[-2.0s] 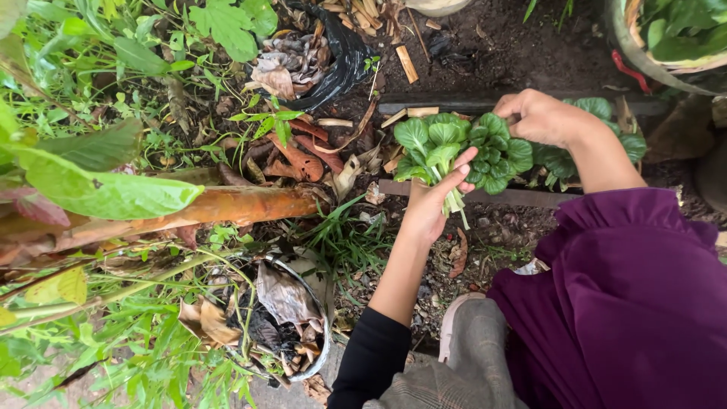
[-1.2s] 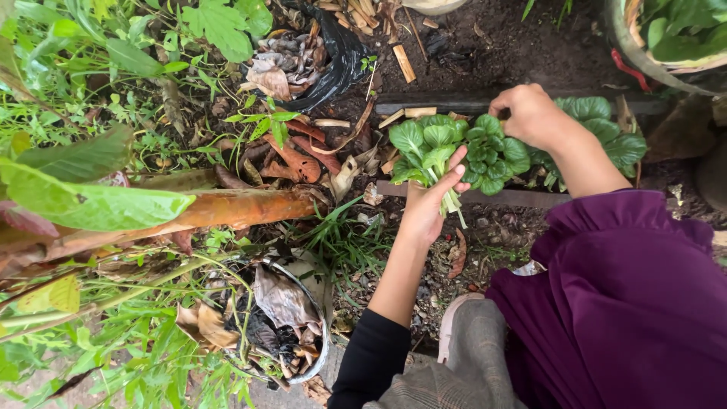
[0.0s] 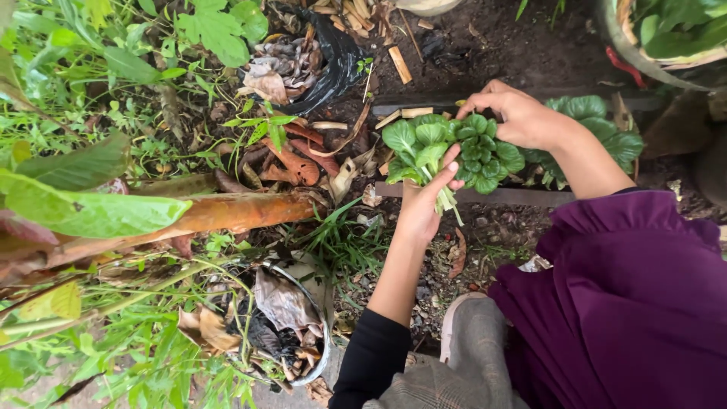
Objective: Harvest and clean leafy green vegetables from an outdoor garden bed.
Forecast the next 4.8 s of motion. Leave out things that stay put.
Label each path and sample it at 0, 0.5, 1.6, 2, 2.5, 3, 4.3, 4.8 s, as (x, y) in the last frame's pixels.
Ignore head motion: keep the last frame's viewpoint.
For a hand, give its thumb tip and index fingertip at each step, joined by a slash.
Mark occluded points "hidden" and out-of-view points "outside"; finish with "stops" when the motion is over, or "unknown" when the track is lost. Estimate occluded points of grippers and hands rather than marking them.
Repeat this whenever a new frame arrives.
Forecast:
bunch of leafy greens: (421, 152) (408, 156) (405, 150) (395, 154) (406, 153) (402, 152) (390, 155) (386, 153)
left hand: (454, 166)/(437, 135) (444, 172)/(431, 138) (435, 169)/(431, 149) (425, 170)/(419, 153) (435, 171)/(432, 157) (432, 172)/(426, 155) (422, 171)/(412, 154) (418, 169)/(410, 153)
right hand: (487, 133)/(459, 119) (526, 101)/(509, 94) (625, 162)/(627, 150) (582, 160)/(582, 143) (519, 201)/(524, 206) (546, 172)/(552, 146) (540, 175)/(539, 152) (614, 200)/(619, 194)

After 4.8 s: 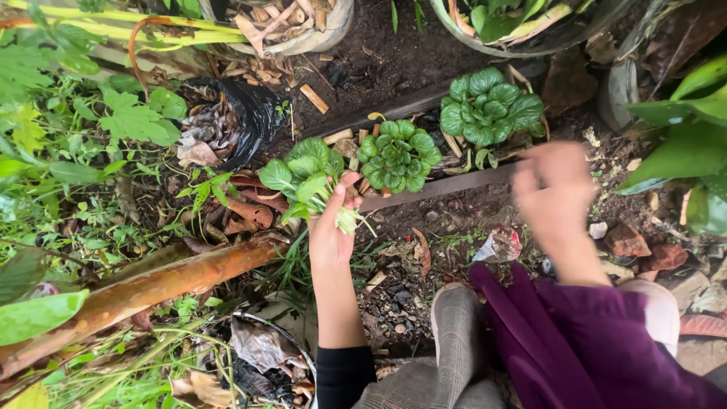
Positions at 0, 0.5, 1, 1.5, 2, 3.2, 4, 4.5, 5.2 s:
bunch of leafy greens: (308, 181) (313, 178) (282, 194) (242, 223) (290, 193) (244, 203) (199, 168) (179, 152) (164, 161)
left hand: (340, 187)/(332, 174) (346, 186)/(337, 171) (316, 200)/(307, 190) (271, 217)/(260, 208) (311, 216)/(268, 203) (269, 209)/(267, 208) (227, 182)/(215, 183) (189, 143)/(186, 156) (182, 142)/(182, 151)
right hand: (527, 163)/(527, 156) (538, 136)/(529, 118) (480, 186)/(459, 169) (400, 225)/(374, 203) (375, 231)/(362, 220) (358, 213)/(352, 203) (248, 150)/(241, 141) (219, 150)/(200, 152) (221, 125)/(194, 113)

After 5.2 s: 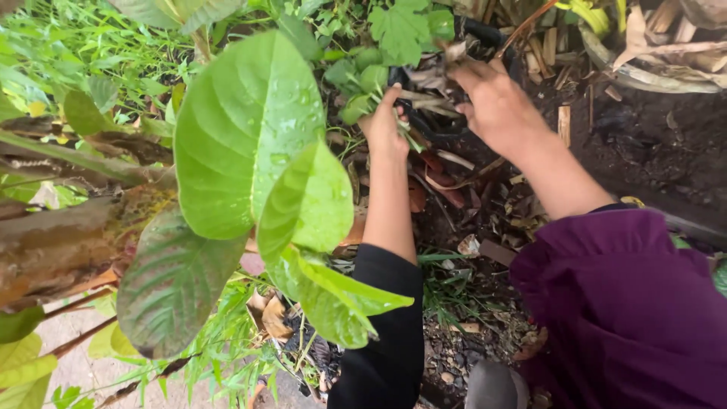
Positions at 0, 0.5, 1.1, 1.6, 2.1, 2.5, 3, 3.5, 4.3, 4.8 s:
bunch of leafy greens: (366, 89) (361, 88) (377, 108) (388, 133) (475, 337) (313, 405) outside outside (231, 408) (241, 404)
left hand: (399, 84)/(386, 89) (394, 80)/(380, 82) (412, 108)/(389, 102) (417, 146)/(397, 137) (495, 378)/(488, 376) outside/(344, 400) outside/(339, 407) outside/(307, 390) (285, 407)/(277, 399) (293, 408)/(284, 393)
right hand: (468, 107)/(454, 76) (434, 117)/(423, 109) (508, 79)/(513, 75) (505, 110)/(524, 84) (408, 200)/(405, 178) (372, 187)/(365, 164) (385, 204)/(376, 168) (443, 218)/(441, 213) (415, 198)/(424, 179) (365, 206)/(421, 153)

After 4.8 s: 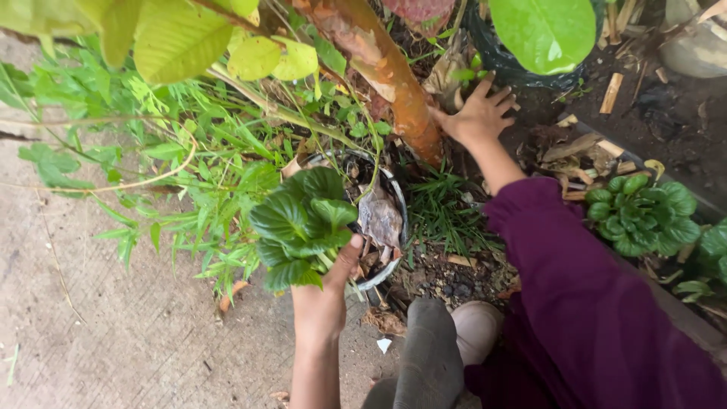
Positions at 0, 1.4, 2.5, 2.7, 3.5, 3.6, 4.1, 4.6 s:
bunch of leafy greens: (303, 228) (230, 246) (253, 245) (256, 244) (257, 235) (255, 235) (302, 246) (600, 235)
large gray-brown dried leaf: (381, 216) (362, 223) (351, 218) (351, 213) (356, 208) (365, 202) (371, 208) (376, 213)
left hand: (356, 241)/(343, 232) (274, 252)/(251, 235) (292, 251)/(277, 243) (292, 251)/(276, 240) (295, 242)/(280, 231) (293, 242)/(276, 228) (334, 303)/(346, 279) (599, 311)/(608, 259)
right hand: (428, 112)/(496, 75) (370, 248)/(355, 226) (358, 276)/(339, 239) (362, 258)/(355, 233) (362, 237)/(360, 218) (369, 221)/(375, 211) (387, 226)/(383, 200) (632, 236)/(629, 203)

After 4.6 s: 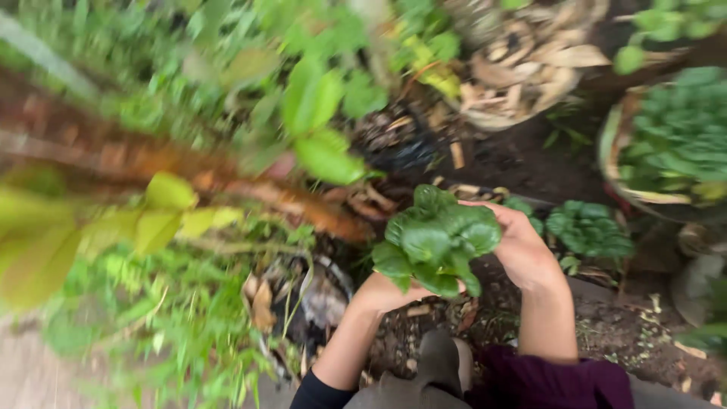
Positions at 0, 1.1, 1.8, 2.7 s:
bunch of leafy greens: (435, 242) (561, 164) hidden hidden
left hand: (453, 287)/(449, 255) (585, 204)/(579, 190) unknown
right hand: (469, 236)/(457, 218) outside/(671, 131) unknown

